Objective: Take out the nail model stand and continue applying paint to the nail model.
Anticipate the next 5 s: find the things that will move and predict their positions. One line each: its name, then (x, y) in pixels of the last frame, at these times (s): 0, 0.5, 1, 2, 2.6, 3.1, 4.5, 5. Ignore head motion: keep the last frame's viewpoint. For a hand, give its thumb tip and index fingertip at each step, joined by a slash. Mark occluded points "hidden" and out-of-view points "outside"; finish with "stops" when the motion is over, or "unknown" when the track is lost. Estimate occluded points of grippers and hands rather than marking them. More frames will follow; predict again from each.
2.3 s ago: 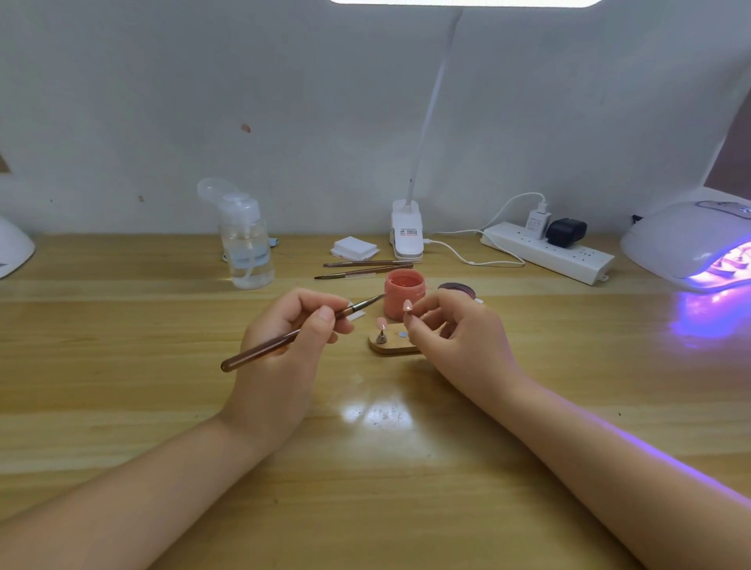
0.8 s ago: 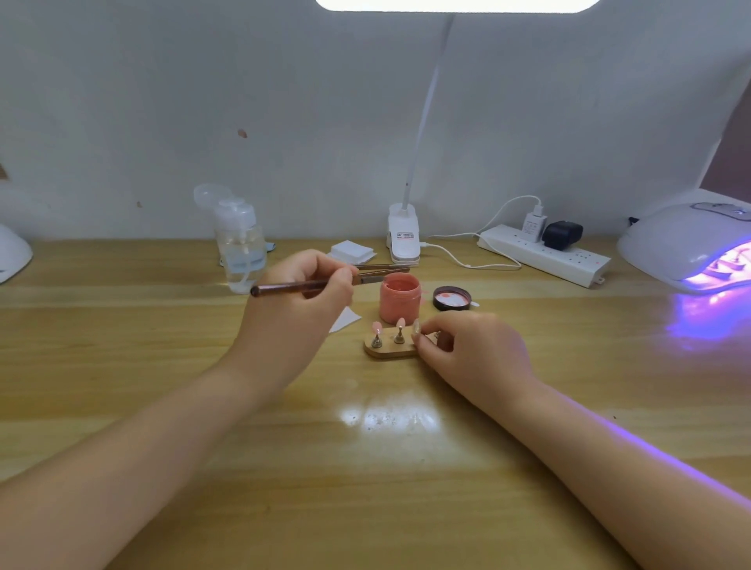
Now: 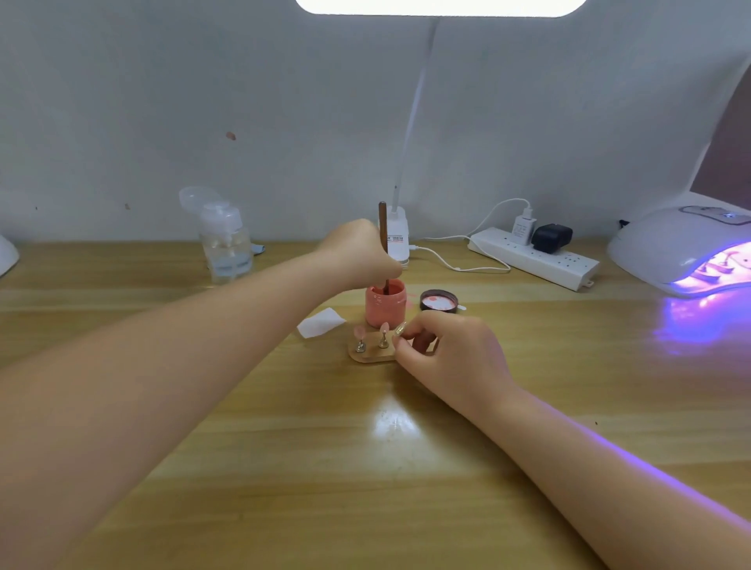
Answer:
brown nail brush: (384, 247) (326, 241) (298, 255) (338, 366) (331, 359) (326, 366) (326, 351) (323, 353)
nail tip on metal peg: (399, 335) (404, 326) (404, 321) stops
left hand: (391, 266)/(381, 267) (334, 239)/(338, 250) (318, 248)/(319, 253) (363, 351)/(377, 327) (358, 345)/(371, 334) (358, 351)/(370, 345) (353, 337)/(364, 318) (351, 339)/(363, 326)
right hand: (397, 339)/(400, 340) (403, 332)/(402, 331) (408, 330)/(404, 325) (403, 329)/(397, 323) stops

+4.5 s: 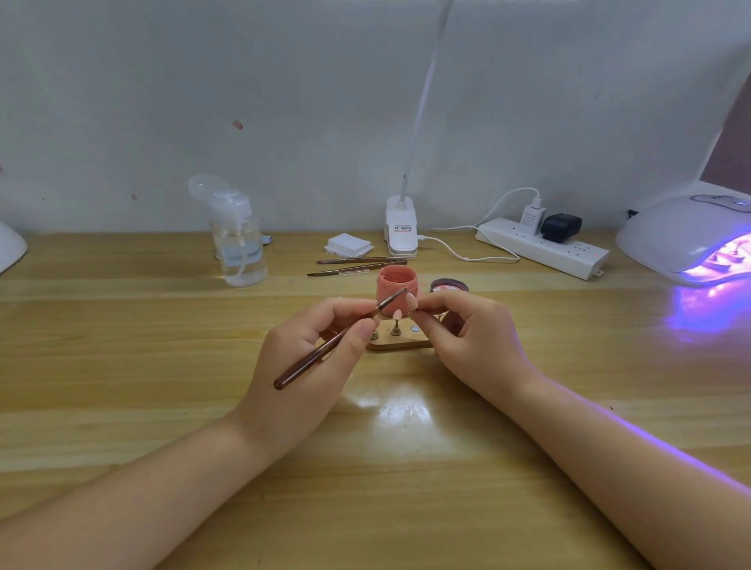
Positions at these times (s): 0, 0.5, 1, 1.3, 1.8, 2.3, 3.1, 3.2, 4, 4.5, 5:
brown nail brush: (343, 336) (340, 337) (349, 341) (338, 346) (335, 336) (325, 265) (389, 235) (380, 229) (340, 225) (308, 247) (315, 304)
left hand: (370, 322)/(380, 303) (368, 324)/(380, 311) (375, 332)/(394, 314) (366, 333)/(383, 326) (365, 318)/(374, 313) (354, 261)/(368, 261) (392, 250)/(388, 261) (385, 242)/(384, 255) (356, 221)/(356, 234) (326, 239)/(326, 249) (351, 289)/(350, 290)

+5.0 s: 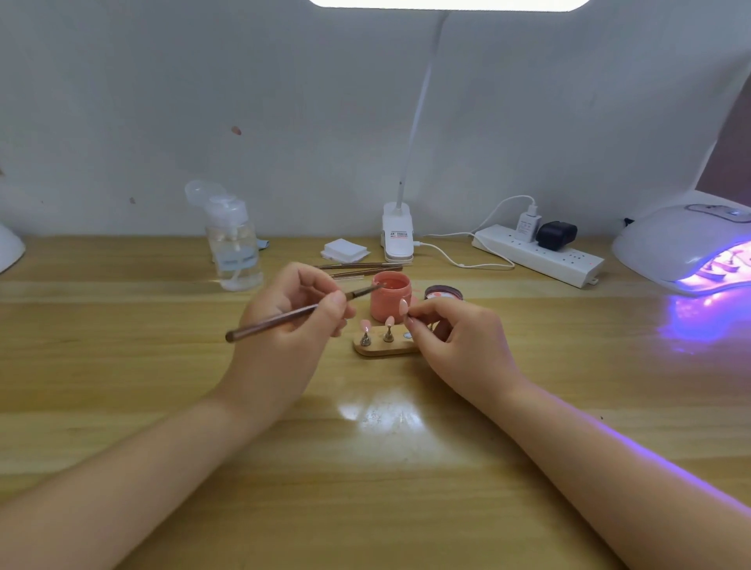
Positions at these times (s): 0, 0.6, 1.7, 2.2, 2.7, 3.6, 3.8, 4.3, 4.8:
brown nail brush: (305, 310) (330, 347) (324, 334) (332, 339) (325, 334) (315, 328) (313, 335) (313, 326) (339, 346)
left hand: (342, 296)/(341, 297) (365, 330)/(375, 330) (357, 315)/(365, 316) (367, 326)/(376, 317) (358, 320)/(365, 318) (345, 312)/(355, 317) (350, 316)/(357, 326) (351, 311)/(358, 303) (366, 331)/(382, 313)

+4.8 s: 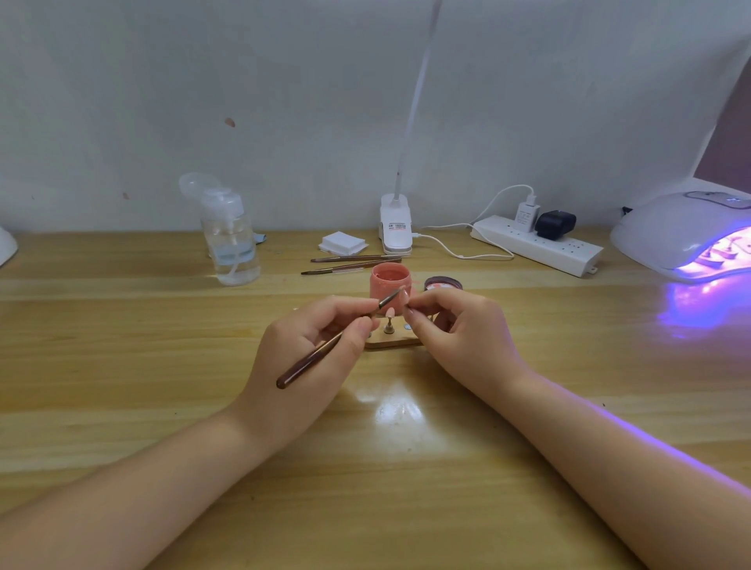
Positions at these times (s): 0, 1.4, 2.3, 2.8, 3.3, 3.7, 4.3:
brown nail brush: (340, 337) (316, 333) (310, 331) (313, 330) (315, 254) (372, 228) (335, 220)
nail tip on metal peg: (405, 302) (404, 313) stops
nail tip on metal peg: hidden hidden (433, 317) (423, 314) (419, 312) stops
left hand: (367, 322)/(383, 304) (335, 310)/(355, 308) (328, 307)/(350, 305) (332, 308)/(353, 308) (339, 248)/(339, 246) (377, 233)/(371, 249) (344, 228)/(351, 234)
right hand: (409, 314)/(401, 312) (409, 316)/(403, 316) (419, 323)/(450, 342) (412, 314)/(423, 329) (419, 310)/(416, 317) (414, 317)/(420, 320) (416, 317)/(418, 314)

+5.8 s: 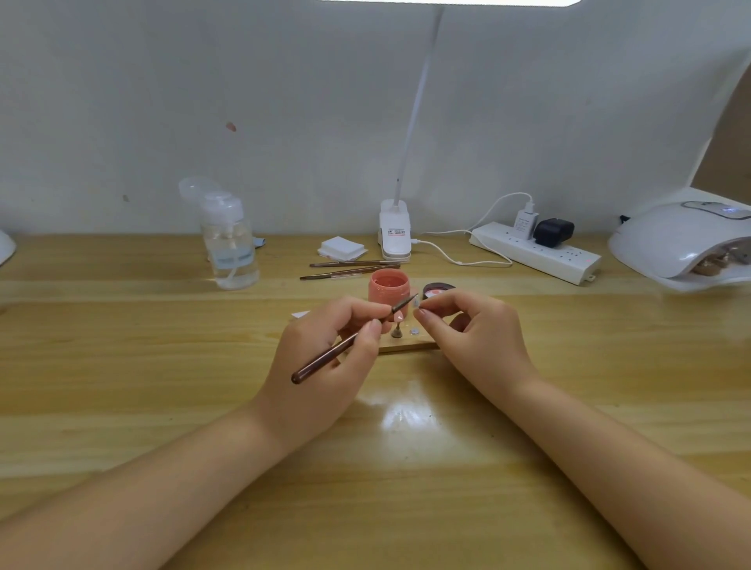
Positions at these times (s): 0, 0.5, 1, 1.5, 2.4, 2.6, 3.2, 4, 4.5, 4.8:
brown nail brush: (354, 337) (353, 333) (351, 339) (344, 333) (354, 352) (360, 336) (350, 340) (358, 336) (356, 333) (350, 338)
left hand: (374, 321)/(390, 308) (373, 321)/(390, 309) (372, 322)/(390, 316) (370, 312)/(387, 308) (376, 335)/(392, 326) (378, 328)/(395, 308) (372, 327)/(386, 318) (376, 326)/(396, 310) (375, 321)/(392, 309) (371, 324)/(387, 319)

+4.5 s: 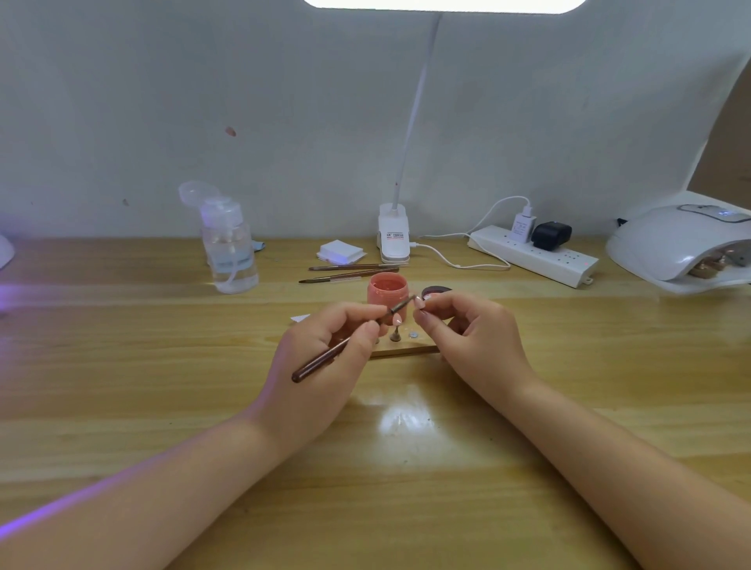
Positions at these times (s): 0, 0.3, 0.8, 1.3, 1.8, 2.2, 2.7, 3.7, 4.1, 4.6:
left hand: (373, 325)/(390, 313) (369, 328)/(385, 323) (372, 333)/(391, 320) (372, 334)/(388, 323) (374, 327)/(393, 310) (375, 327)/(394, 311) (367, 332)/(388, 330) (375, 330)/(395, 314) (363, 323)/(384, 316) (367, 320)/(384, 317)

